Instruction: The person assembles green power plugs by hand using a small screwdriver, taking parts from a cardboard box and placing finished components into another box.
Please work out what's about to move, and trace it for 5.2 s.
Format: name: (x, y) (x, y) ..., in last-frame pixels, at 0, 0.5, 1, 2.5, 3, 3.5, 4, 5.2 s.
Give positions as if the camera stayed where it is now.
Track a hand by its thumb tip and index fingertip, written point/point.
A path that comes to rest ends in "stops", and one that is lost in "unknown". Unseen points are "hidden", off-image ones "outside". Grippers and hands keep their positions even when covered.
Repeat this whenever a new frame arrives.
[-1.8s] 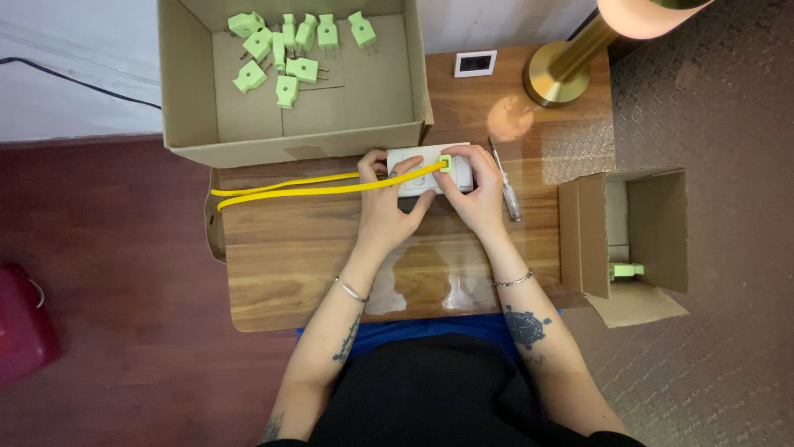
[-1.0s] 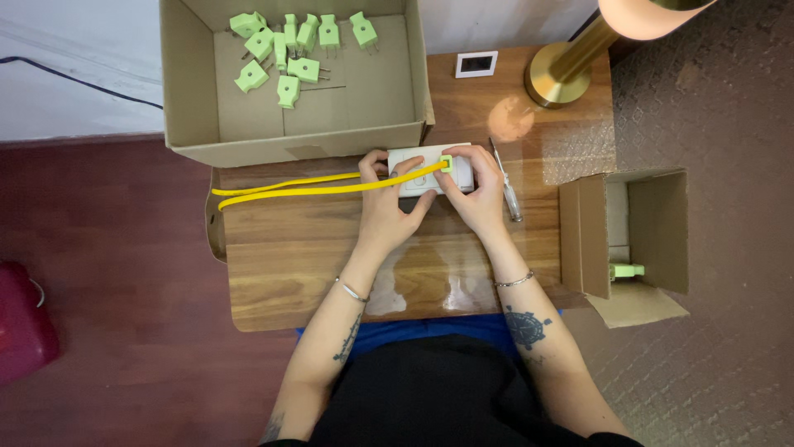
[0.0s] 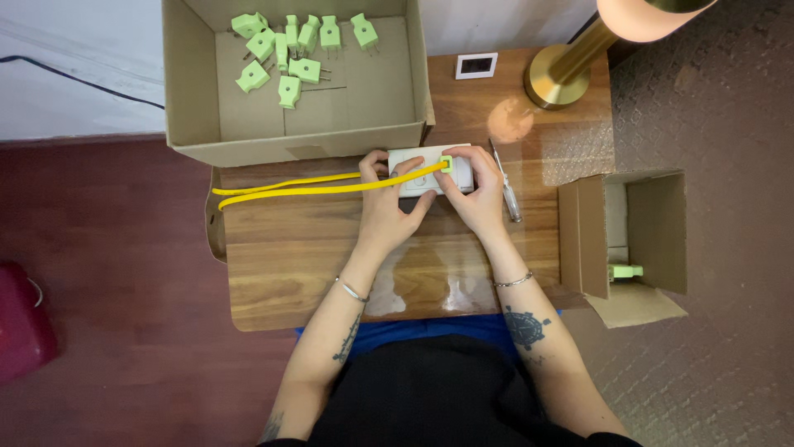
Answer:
left hand: (436, 193)/(421, 160) (436, 194)/(421, 160) (436, 193)/(422, 160) (436, 193)/(421, 160) (436, 192)/(422, 159) (437, 194)/(423, 159) (436, 194)/(422, 159) (419, 175)/(406, 154)

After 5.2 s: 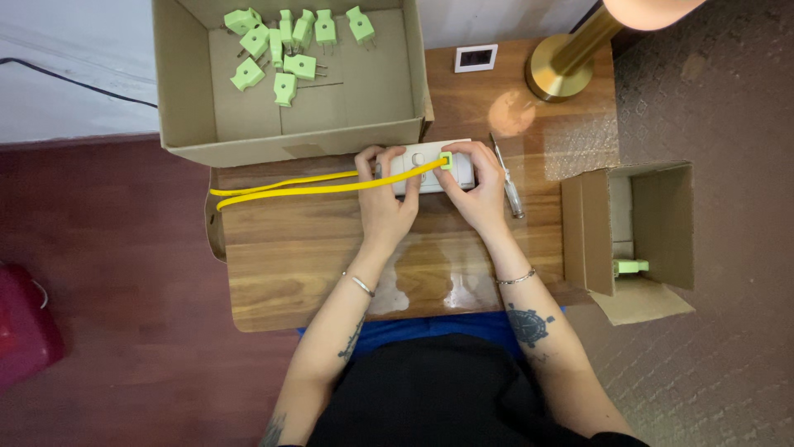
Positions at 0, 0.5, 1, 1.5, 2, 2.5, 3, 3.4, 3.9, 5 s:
green power plug: (445, 160) (445, 160) (444, 160) (445, 161) (445, 161) (444, 162) (446, 161) (451, 162) (448, 173) (443, 223)
yellow cable: (310, 190) (310, 190) (310, 190) (310, 190) (310, 190) (310, 190) (310, 190) (311, 190) (310, 197) (303, 215)
left hand: (418, 172)/(404, 150) (422, 175)/(404, 151) (427, 173)/(405, 151) (438, 188)/(415, 150) (439, 188)/(418, 150) (442, 189)/(418, 150) (443, 189)/(419, 150) (441, 189)/(418, 151) (435, 191)/(415, 163) (435, 235)/(436, 222)
right hand: (435, 167)/(445, 151) (434, 168)/(444, 150) (434, 168)/(444, 151) (435, 168)/(444, 152) (432, 171)/(444, 145) (433, 172)/(437, 149) (434, 171)/(438, 153) (438, 169)/(443, 152) (436, 182)/(444, 156) (436, 233)/(440, 211)

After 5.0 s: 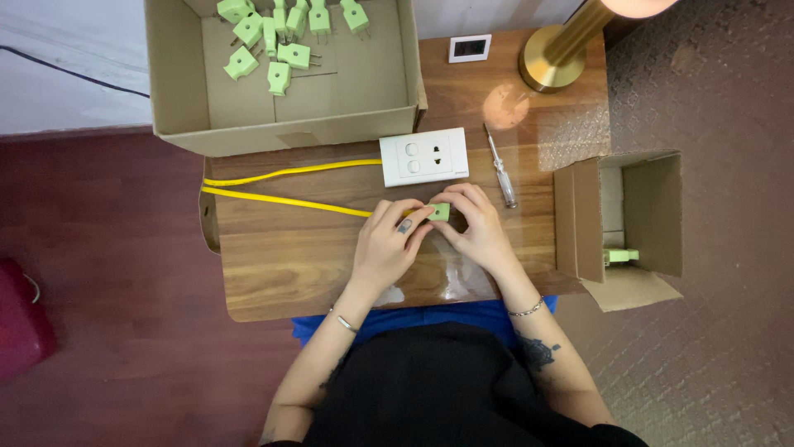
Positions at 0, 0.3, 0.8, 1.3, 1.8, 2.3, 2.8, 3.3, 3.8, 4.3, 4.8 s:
small clear-handled screwdriver: (500, 169) (500, 169) (500, 169) (500, 169) (512, 178) (462, 193) (453, 191) (452, 192) (448, 201) stops
right hand: (430, 222)/(434, 200) (430, 222)/(435, 195) (456, 205)/(453, 193) (496, 183)/(514, 181) (509, 181)/(523, 177) (448, 196)/(460, 188) (441, 192)/(450, 186) (441, 198)/(448, 189) (453, 202)/(430, 201) (438, 203)/(439, 195) (426, 224)/(432, 190)

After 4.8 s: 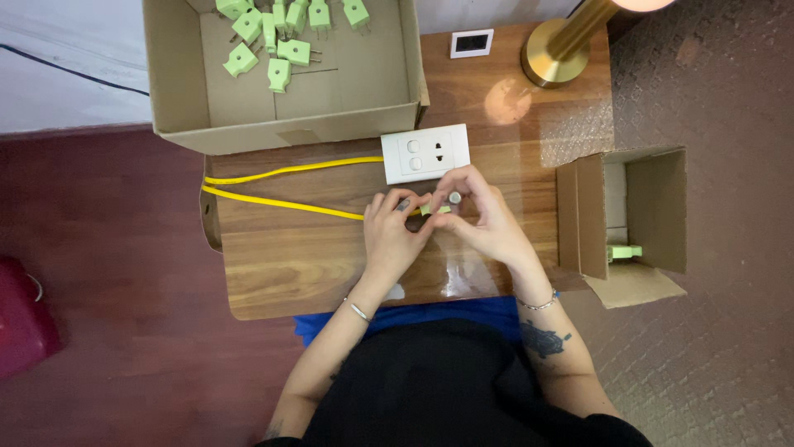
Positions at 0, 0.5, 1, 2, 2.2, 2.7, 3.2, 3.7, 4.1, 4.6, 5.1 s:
right hand: (429, 222)/(435, 188) (444, 203)/(431, 199) (428, 225)/(441, 202) (421, 221)/(433, 200) (437, 208)/(429, 198) (429, 216)/(431, 183) (439, 206)/(430, 195) (425, 222)/(433, 192) (436, 207)/(432, 195) (431, 214)/(438, 187) (435, 207)/(438, 191)

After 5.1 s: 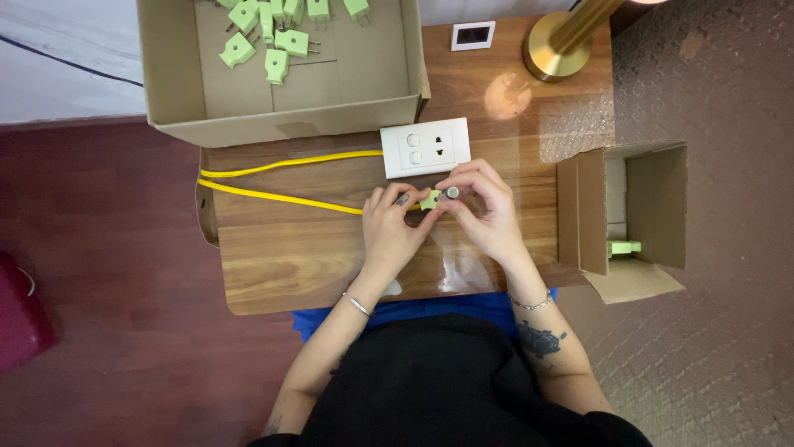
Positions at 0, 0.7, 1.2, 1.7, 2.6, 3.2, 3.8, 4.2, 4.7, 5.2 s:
small clear-handled screwdriver: (449, 194) (511, 199) (504, 163) stops
left hand: (438, 213)/(429, 196) (439, 213)/(430, 194) (439, 213)/(431, 193) (439, 213)/(430, 193) (434, 213)/(429, 192) (431, 226)/(430, 203) (412, 219)/(416, 216) stops
right hand: (436, 201)/(439, 185) (494, 197)/(507, 187) (503, 180)/(512, 176) (497, 180)/(500, 176) (465, 191)/(462, 186) (436, 220)/(441, 200) (438, 223)/(438, 201) (438, 224)/(438, 201) (447, 211)/(446, 188) (458, 195)/(449, 181)

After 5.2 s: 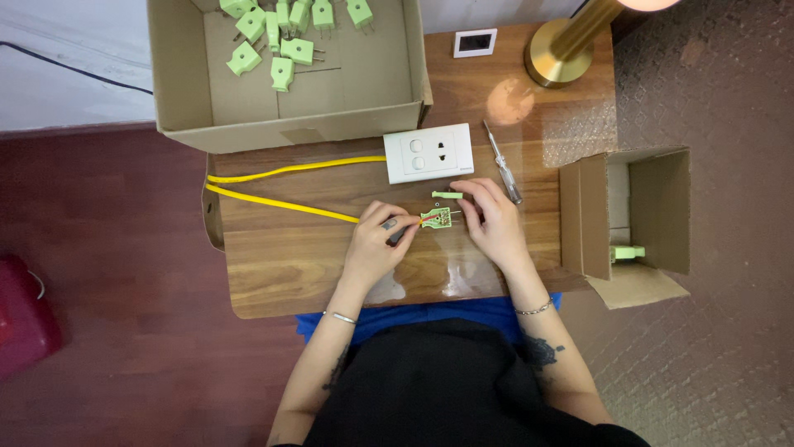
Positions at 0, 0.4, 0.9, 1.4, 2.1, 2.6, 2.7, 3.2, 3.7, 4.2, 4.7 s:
right hand: (460, 200)/(451, 186) (460, 200)/(447, 192) (460, 199)/(447, 194) (467, 201)/(455, 196) (461, 212)/(458, 209) (457, 213)/(456, 213) (457, 213)/(456, 213) (466, 209)/(466, 209) (467, 209)/(467, 208) (453, 227)/(456, 223) (454, 225)/(457, 224)

